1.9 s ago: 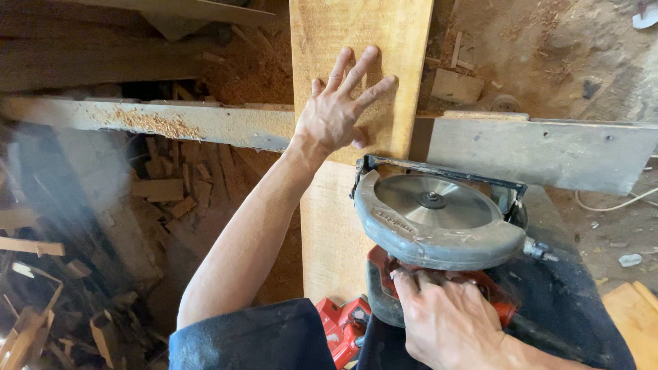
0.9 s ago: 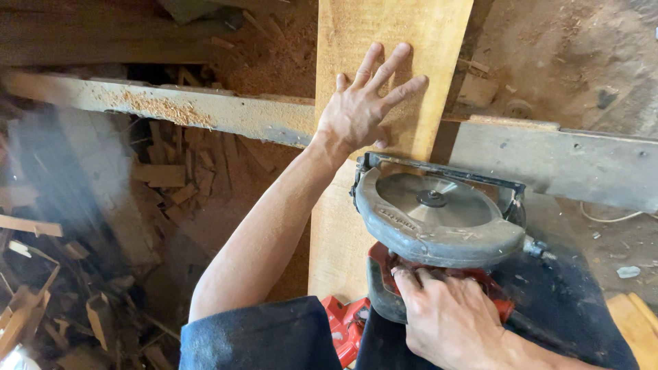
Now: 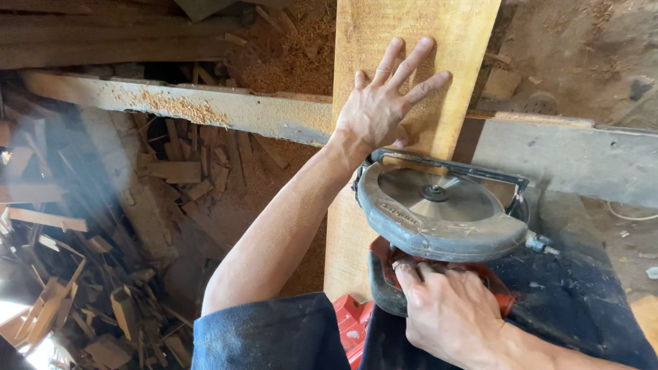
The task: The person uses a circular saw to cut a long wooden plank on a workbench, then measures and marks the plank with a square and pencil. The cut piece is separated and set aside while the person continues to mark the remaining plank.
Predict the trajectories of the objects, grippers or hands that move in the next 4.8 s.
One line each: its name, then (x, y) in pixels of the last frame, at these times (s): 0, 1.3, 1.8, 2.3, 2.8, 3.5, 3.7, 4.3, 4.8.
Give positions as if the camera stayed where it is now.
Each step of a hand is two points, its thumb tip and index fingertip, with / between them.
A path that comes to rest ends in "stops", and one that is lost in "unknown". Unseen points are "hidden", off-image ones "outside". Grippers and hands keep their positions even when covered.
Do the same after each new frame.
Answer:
red and grey circular saw: (442, 233) (419, 228) (407, 224) (399, 223) (391, 222) (380, 220) (380, 219) (375, 217) (366, 214)
right hand: (421, 301)/(401, 260) (396, 291)/(380, 252) (386, 291)/(368, 249) (377, 287)/(362, 244) (366, 285)/(353, 244) (358, 279)/(342, 242) (358, 280)/(342, 242) (350, 274)/(338, 244) (341, 269)/(329, 236)

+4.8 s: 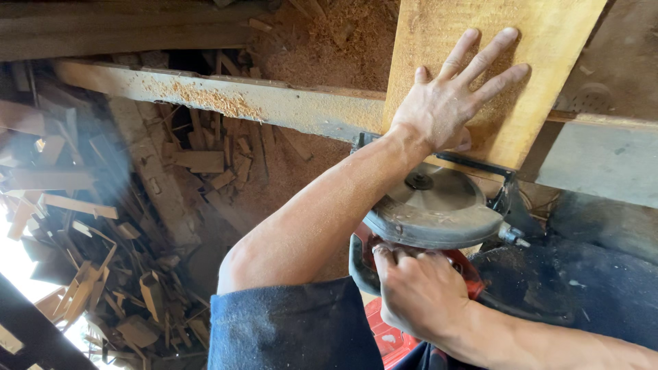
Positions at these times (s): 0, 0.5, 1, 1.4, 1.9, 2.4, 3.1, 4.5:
red and grey circular saw: (424, 225) (411, 221) (404, 218) (397, 216) (387, 209) (382, 199) (320, 232) (392, 290)
left hand: (461, 144)/(528, 64) (460, 144)/(528, 64) (452, 142)/(521, 63) (456, 143)/(524, 63) (458, 142)/(525, 61) (461, 144)/(527, 60) (497, 186)/(485, 91) (317, 304)/(283, 294)
right hand: (397, 283)/(382, 247) (376, 275)/(373, 252) (369, 263)/(372, 254) (366, 258)/(364, 242) (346, 256)/(355, 246) (321, 251)/(318, 224) (330, 298)/(317, 278) (383, 319)/(368, 312)

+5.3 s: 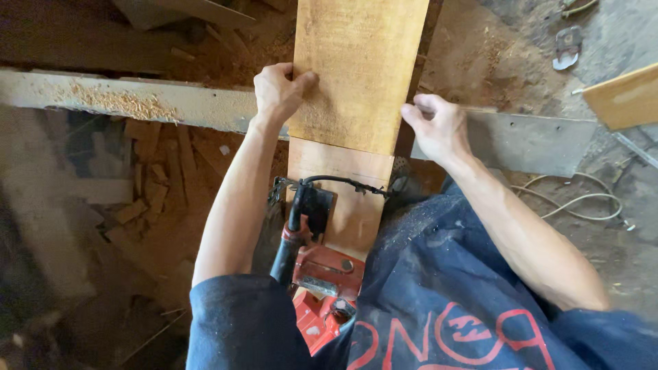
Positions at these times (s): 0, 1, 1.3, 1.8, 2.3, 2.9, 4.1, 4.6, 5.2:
yellowish wooden plank: (358, 57) (360, 60) (363, 55) (359, 50) outside outside outside outside (369, 54)
left hand: (310, 73)/(296, 71) (318, 81)/(305, 84) (317, 75)/(303, 72) (329, 68)/(308, 59) (334, 64)/(314, 52) (330, 17)/(308, 21) (332, 27)/(306, 22) (323, 106)/(306, 96) (320, 117)/(303, 112)
right hand: (407, 109)/(418, 97) (394, 125)/(402, 118) (407, 108)/(415, 96) (397, 94)/(404, 70) (403, 68)/(411, 45) (401, 28)/(419, 9) (403, 41)/(429, 5) (401, 129)/(412, 110) (392, 149)/(401, 131)

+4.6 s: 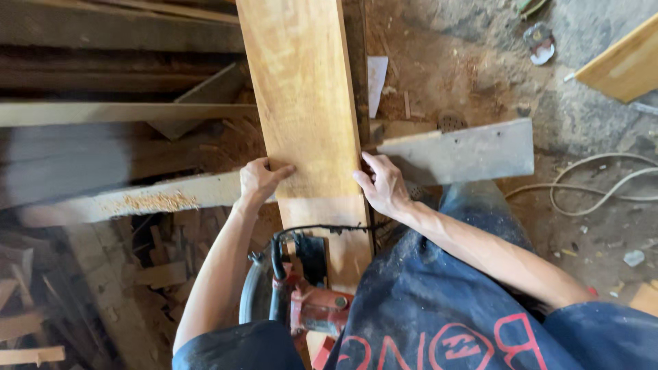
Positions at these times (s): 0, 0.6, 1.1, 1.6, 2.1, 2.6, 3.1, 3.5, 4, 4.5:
yellowish wooden plank: (301, 77) (306, 122) (315, 141) (307, 89) (296, 63) (295, 65) (298, 63) (297, 79) (295, 60) (296, 57)
left hand: (292, 170)/(280, 164) (292, 179)/(280, 178) (297, 176)/(285, 179) (292, 156)/(274, 159) (278, 106)/(263, 102) (277, 107)/(259, 102) (291, 155)/(274, 149) (295, 180)/(282, 172) (292, 176)/(279, 166) (280, 127)/(269, 125)
right hand: (358, 172)/(365, 153) (358, 190)/(364, 172) (362, 187)/(365, 169) (358, 139)/(370, 114) (329, 63)/(344, 39) (328, 67)/(341, 43) (358, 148)/(363, 136) (351, 184)/(359, 168) (348, 165)/(362, 141) (340, 104)/(350, 84)

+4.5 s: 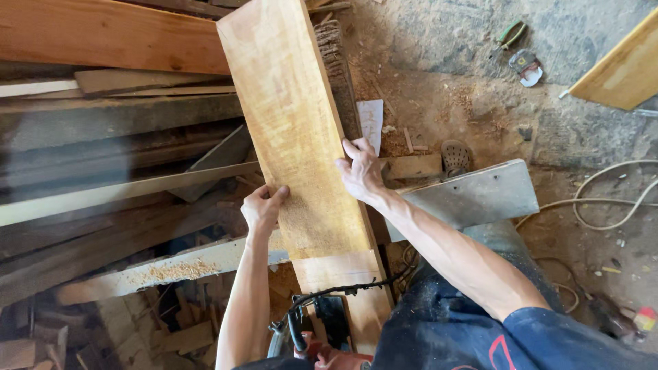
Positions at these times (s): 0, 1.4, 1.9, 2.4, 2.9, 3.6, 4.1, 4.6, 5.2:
red and grey circular saw: (319, 339) (319, 339) (319, 339) (319, 339) (319, 339) (319, 339) (319, 339) (319, 339) (312, 367)
yellowish wooden plank: (293, 125) (298, 131) (308, 167) (313, 182) (326, 195) (332, 195) (325, 194) (315, 174) (305, 184)
left hand: (286, 190)/(276, 189) (313, 212)/(269, 194) (324, 223)/(263, 191) (324, 221)/(265, 191) (326, 220)/(267, 191) (330, 217)/(273, 186) (332, 232)/(297, 185) (287, 243)/(263, 218) (261, 277)/(238, 255)
right hand: (340, 161)/(346, 141) (356, 217)/(356, 198) (366, 226)/(371, 206) (363, 233)/(368, 212) (365, 234)/(365, 213) (368, 231)/(365, 213) (365, 232)/(364, 211) (361, 233)/(360, 210) outside

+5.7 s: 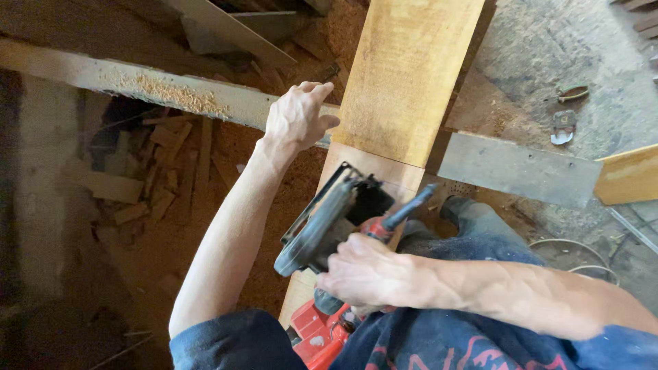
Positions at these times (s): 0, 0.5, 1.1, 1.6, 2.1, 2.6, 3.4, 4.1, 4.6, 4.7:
red and grey circular saw: (344, 238) (461, 223) (469, 233) (465, 225) (458, 221) (455, 219) (442, 214) (428, 208) (419, 205) (418, 205)
left hand: (335, 125)/(329, 86) (384, 140)/(420, 82) stops
right hand: (359, 294)/(348, 287) (452, 277)/(439, 235) (462, 289)/(447, 254) (459, 267)/(442, 240) (452, 271)/(436, 234) (450, 265)/(429, 232) (437, 259)/(416, 230) (422, 254)/(401, 223) (412, 251)/(394, 220) (410, 249)/(393, 219)

